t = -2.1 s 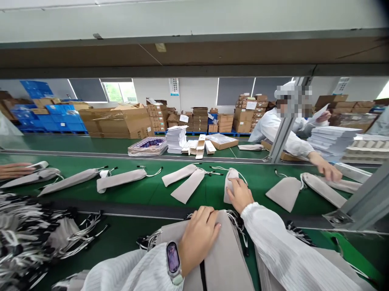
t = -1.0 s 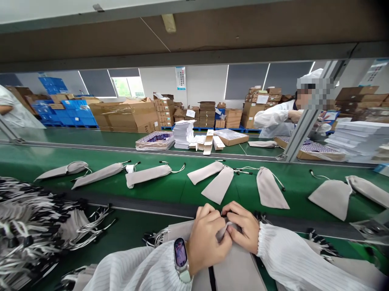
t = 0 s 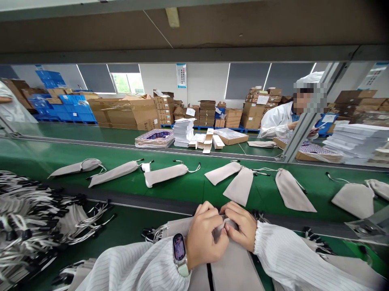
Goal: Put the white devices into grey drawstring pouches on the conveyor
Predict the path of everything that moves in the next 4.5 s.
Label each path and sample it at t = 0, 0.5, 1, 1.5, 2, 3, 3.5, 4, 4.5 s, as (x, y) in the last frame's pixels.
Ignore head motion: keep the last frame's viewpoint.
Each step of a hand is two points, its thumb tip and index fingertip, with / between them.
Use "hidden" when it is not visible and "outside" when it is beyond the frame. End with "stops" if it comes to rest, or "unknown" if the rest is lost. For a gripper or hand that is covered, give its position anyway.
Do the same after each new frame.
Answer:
white device with black tip: (146, 171) (146, 171) (146, 171) (146, 171) (146, 171) (204, 180) (205, 173) (208, 187) (211, 188)
grey drawstring pouch: (233, 264) (234, 263) (234, 262) (232, 261) (233, 263) (227, 264) (225, 265) (227, 266) (231, 264)
left hand: (223, 230)/(216, 235) (224, 231)/(221, 234) (223, 230)/(219, 233) (225, 231)/(218, 234) (227, 232)/(220, 238) (226, 231)/(220, 237) (226, 233)/(221, 240) stops
right hand: (227, 224)/(227, 225) (227, 223)/(227, 224) (227, 222)/(226, 224) (231, 215)/(229, 219) (226, 207)/(216, 212) (205, 183)/(205, 176) (205, 179)/(207, 160) (202, 182)/(205, 177) (208, 177)/(211, 172)

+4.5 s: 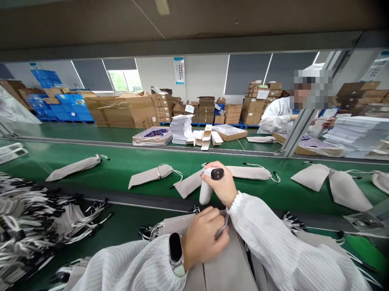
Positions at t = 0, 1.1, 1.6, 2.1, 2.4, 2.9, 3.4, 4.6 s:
grey drawstring pouch: (227, 262) (220, 246) (225, 249) hidden (240, 175) (333, 194) stops
left hand: (225, 228)/(220, 235) (201, 178)/(201, 181) (221, 206)/(199, 226) (176, 184)/(194, 208) (196, 218)/(197, 211) (221, 215)/(218, 210) (218, 214)/(217, 209) (217, 215)/(215, 213)
right hand: (205, 174)/(208, 168) (213, 166)/(206, 173) (239, 155)/(236, 157) (208, 185)/(217, 161) (243, 164)/(253, 159) (228, 180)/(223, 176) (226, 210)/(222, 209) (224, 212)/(221, 213)

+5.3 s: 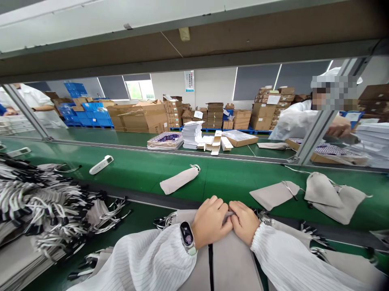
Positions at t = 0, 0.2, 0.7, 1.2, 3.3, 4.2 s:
grey drawstring pouch: (234, 260) (234, 260) (235, 260) (234, 261) (233, 268) (227, 262)
left hand: (229, 217)/(226, 216) (228, 217)/(225, 217) (229, 217)/(225, 217) (229, 217)/(225, 217) (233, 223)/(234, 214) (232, 221)/(229, 212)
right hand: (235, 216)/(232, 216) (235, 216)/(232, 216) (235, 216)/(232, 216) (235, 216)/(232, 217) (229, 223)/(212, 211) (232, 214)/(232, 214)

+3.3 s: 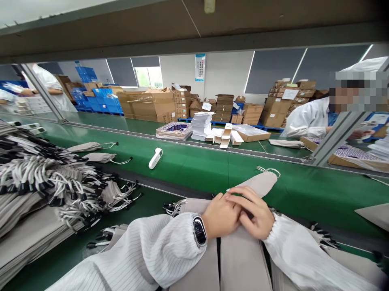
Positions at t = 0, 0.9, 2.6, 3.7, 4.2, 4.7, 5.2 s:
white device with black tip: (156, 158) (156, 158) (190, 153) hidden hidden hidden hidden
grey drawstring pouch: (242, 259) (230, 253) (208, 237) (233, 240) hidden (272, 219) (261, 187)
left hand: (243, 216)/(244, 207) (242, 214)/(239, 205) (240, 212)/(236, 209) (235, 184)/(229, 191) (256, 218)/(244, 221) (239, 216)/(232, 218) (245, 232)/(238, 232)
right hand: (242, 216)/(224, 203) (242, 207)/(242, 208) (204, 158)/(207, 144) (245, 181)/(240, 187) (257, 187)/(239, 188) (275, 166)/(267, 168) (275, 173)/(280, 169)

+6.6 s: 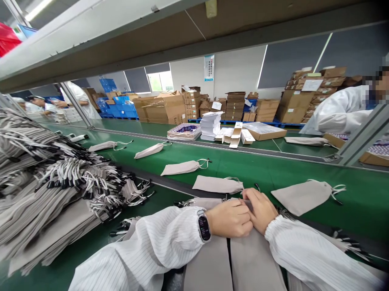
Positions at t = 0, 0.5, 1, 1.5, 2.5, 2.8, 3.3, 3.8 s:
grey drawstring pouch: (253, 259) (254, 258) (250, 249) (251, 249) (251, 255) (251, 251) (248, 248) (248, 244)
left hand: (253, 229)/(244, 225) (253, 228)/(243, 226) (245, 209)/(239, 205) (242, 209)/(241, 203) (239, 218)/(238, 215) (239, 217)/(239, 215) (241, 221)/(243, 215) (240, 220)/(241, 215)
right hand: (243, 201)/(244, 203) (241, 201)/(242, 208) (244, 202)/(244, 206) (243, 201)/(242, 202) (243, 211)/(243, 208) (242, 209)/(245, 211) (244, 210)/(246, 213) (243, 209)/(248, 217)

